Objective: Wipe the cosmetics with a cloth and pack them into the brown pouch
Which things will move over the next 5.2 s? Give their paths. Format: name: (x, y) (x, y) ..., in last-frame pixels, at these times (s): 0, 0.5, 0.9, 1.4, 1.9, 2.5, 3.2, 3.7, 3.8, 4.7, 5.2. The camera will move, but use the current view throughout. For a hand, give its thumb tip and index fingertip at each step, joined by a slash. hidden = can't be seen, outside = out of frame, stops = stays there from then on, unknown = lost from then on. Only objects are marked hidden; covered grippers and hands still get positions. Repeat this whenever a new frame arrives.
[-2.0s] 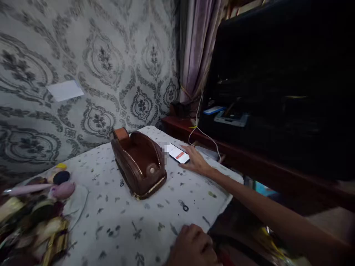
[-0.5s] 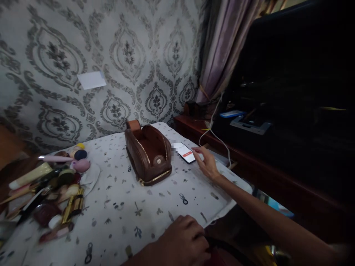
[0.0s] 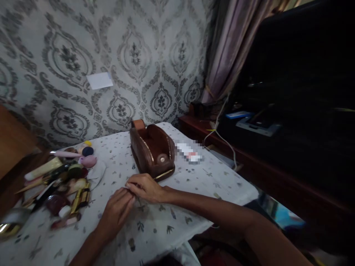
white cloth: (97, 173) (97, 173) (97, 173) (93, 172) (91, 163) (88, 159) (86, 156) (90, 153) (91, 153) (77, 153) (101, 162)
pink tube with silver cap: (67, 154) (67, 154) (67, 154) (67, 154) (67, 154) (74, 151) (105, 166) stops
small jar with navy lid: (88, 151) (88, 151) (88, 151) (88, 151) (88, 151) (88, 151) (95, 144) (97, 144) (96, 142) (91, 152) (91, 152)
left hand: (133, 198)/(138, 200) (82, 173)/(86, 173) (98, 175)/(100, 174) (81, 163)/(83, 166) (80, 157)/(81, 160) (72, 151)/(71, 151) (92, 146)/(90, 147) (98, 146)/(97, 140) (96, 147)/(94, 140) (78, 148)/(73, 145) (103, 163)/(103, 157)
right hand: (127, 186)/(130, 193) (118, 171)/(115, 174) (118, 174)/(114, 175) (118, 175)/(115, 176) (109, 173)/(105, 174) (111, 172)/(106, 173) (111, 172)/(107, 174) (111, 172)/(107, 175) (111, 172)/(106, 174) (110, 172)/(106, 175) (100, 175)/(106, 159)

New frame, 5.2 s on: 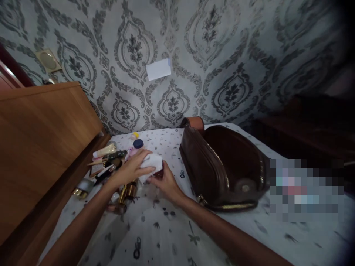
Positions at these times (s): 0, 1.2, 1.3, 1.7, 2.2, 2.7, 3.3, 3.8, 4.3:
white cloth: (151, 164) (161, 179) (162, 179) (153, 181) (164, 184) (152, 192) (150, 192) (152, 187) (156, 182)
red hexagonal jar with rose-gold lid: (159, 173) (171, 184) (171, 184) (164, 186) (168, 188) (159, 189) (158, 191) (161, 189) (162, 192)
left hand: (153, 167)/(153, 159) (166, 182)/(161, 167) (170, 187)/(161, 167) (157, 174)/(159, 179) (164, 183)/(170, 176) (156, 173)/(160, 175) (158, 176)/(159, 178) (156, 176)/(158, 177) (160, 179)/(163, 171)
right hand: (148, 178)/(154, 159) (162, 189)/(166, 177) (163, 188)/(166, 178) (157, 195)/(162, 178) (158, 191)/(162, 177) (155, 197)/(158, 175) (155, 199)/(157, 179) (154, 197)/(159, 175) (160, 198)/(158, 180)

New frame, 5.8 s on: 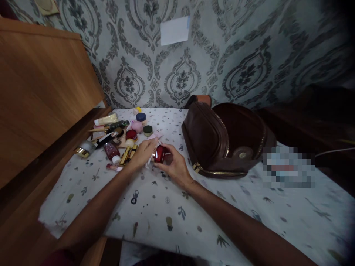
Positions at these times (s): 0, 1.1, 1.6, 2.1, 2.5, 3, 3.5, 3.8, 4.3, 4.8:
white cloth: (151, 160) (153, 155) (163, 140) (158, 144) (155, 144) (158, 150) (168, 146) (166, 145) (154, 147) (155, 148)
red hexagonal jar with rose-gold lid: (161, 154) (163, 150) (171, 147) (166, 147) (162, 147) (169, 148) (174, 153) (173, 149) (163, 150) (167, 147)
left hand: (158, 137)/(160, 148) (156, 135)/(163, 145) (166, 148)/(174, 139) (170, 149)/(161, 132) (166, 149)/(161, 139) (156, 139)/(163, 134) (159, 145)/(165, 140) (162, 144)/(164, 139) (158, 138)/(155, 147) (157, 141)/(160, 135)
right hand: (154, 163)/(159, 146) (159, 154)/(163, 144) (167, 147)/(168, 143) (171, 141)/(162, 147) (167, 145)/(163, 149) (172, 143)/(168, 146) (175, 143)/(173, 144) (175, 142)/(174, 144) (166, 155)/(158, 145) (171, 144)/(167, 141)

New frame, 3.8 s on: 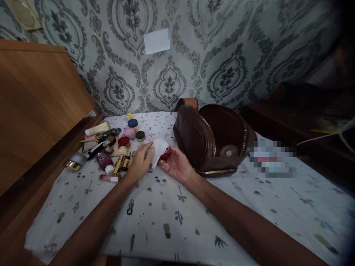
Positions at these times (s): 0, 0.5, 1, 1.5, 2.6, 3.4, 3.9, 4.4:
white cloth: (158, 150) (146, 153) (148, 154) (149, 154) (159, 154) (159, 156) (148, 150) (151, 152)
red hexagonal jar with rose-gold lid: (165, 154) (155, 156) (160, 152) (158, 153) (163, 147) (167, 150) (166, 154) (161, 157)
left hand: (154, 150)/(156, 144) (149, 144)/(148, 153) (149, 147)/(152, 141) (150, 150)/(154, 145) (156, 160)/(169, 157) (157, 161)/(167, 164) (148, 155)/(157, 155) (148, 154)/(158, 140)
right hand: (167, 146)/(166, 148) (158, 161)/(150, 151) (163, 149)/(160, 146) (164, 144)/(159, 150) (169, 142)/(164, 147) (173, 142)/(162, 147) (169, 143)/(162, 149) (165, 144)/(159, 150)

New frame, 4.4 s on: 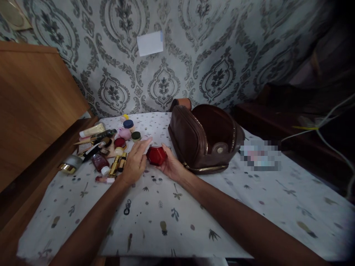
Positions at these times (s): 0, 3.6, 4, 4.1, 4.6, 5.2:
white cloth: (146, 151) (149, 160) (151, 159) (151, 158) (138, 148) (121, 140)
red jar with amber lid: (119, 143) (119, 143) (119, 143) (119, 143) (119, 143) (131, 145)
left hand: (143, 154)/(152, 140) (151, 158)/(149, 149) (153, 158)/(153, 149) (152, 158)/(154, 148) (139, 148)/(142, 143) (125, 144)/(122, 138)

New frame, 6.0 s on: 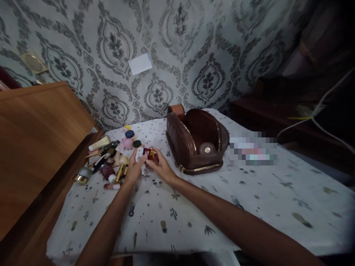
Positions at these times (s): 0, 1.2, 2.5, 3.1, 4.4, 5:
white cloth: (140, 156) hidden (140, 165) (139, 170) (141, 169) (152, 161)
red jar with amber lid: (150, 154) (149, 160) (151, 162) (148, 163) (149, 164) (159, 163)
right hand: (147, 160)/(149, 148) (144, 168)/(147, 154) (144, 169)/(148, 155) (142, 172)/(145, 156) (144, 170)/(146, 157) (150, 166)/(152, 160)

